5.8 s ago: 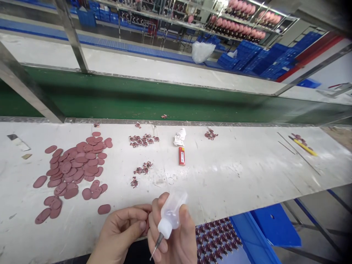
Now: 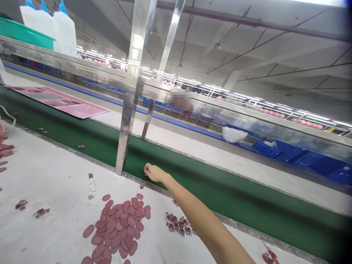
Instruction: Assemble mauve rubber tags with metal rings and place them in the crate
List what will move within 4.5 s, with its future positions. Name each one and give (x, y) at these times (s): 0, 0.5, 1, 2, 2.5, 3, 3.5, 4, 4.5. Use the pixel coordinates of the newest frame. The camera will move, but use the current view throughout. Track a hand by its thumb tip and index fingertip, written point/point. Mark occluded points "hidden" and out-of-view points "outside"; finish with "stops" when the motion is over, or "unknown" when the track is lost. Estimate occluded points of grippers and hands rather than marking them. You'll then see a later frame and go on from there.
mauve piece with metal ring: hidden hidden hidden (174, 192) outside outside outside outside outside
mauve piece with metal ring: (146, 172) (175, 179) (165, 181) hidden hidden outside stops
right hand: (143, 175)/(144, 172) (171, 182)/(172, 180) (163, 180)/(164, 177) (170, 185)/(170, 184) outside outside outside outside outside

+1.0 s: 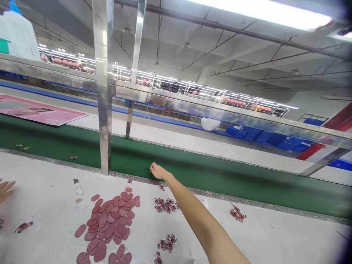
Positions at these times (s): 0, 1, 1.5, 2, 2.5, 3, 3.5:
mauve piece with metal ring: hidden (159, 178) outside outside outside outside outside
mauve piece with metal ring: (151, 171) hidden hidden outside stops
right hand: (148, 170)/(149, 167) (154, 172)/(155, 171) outside outside outside outside outside

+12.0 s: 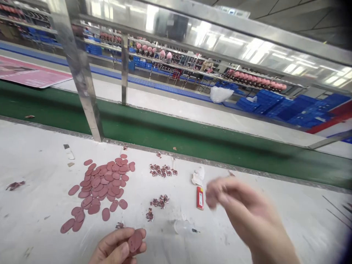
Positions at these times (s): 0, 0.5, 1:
mauve piece with metal ring: (211, 199) (163, 249) (163, 256)
right hand: (210, 190)/(208, 192) (166, 252)/(161, 249) (162, 261)/(161, 262)

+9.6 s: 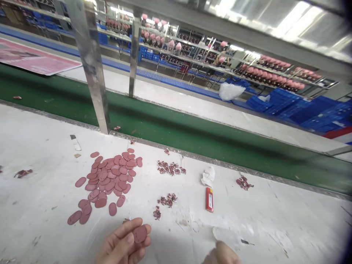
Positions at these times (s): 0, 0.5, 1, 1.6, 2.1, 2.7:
mauve oval rubber tag: hidden hidden (118, 225) outside outside outside
mauve piece with metal ring: (117, 128) (125, 130) (141, 150) (148, 250) (149, 248) (151, 250)

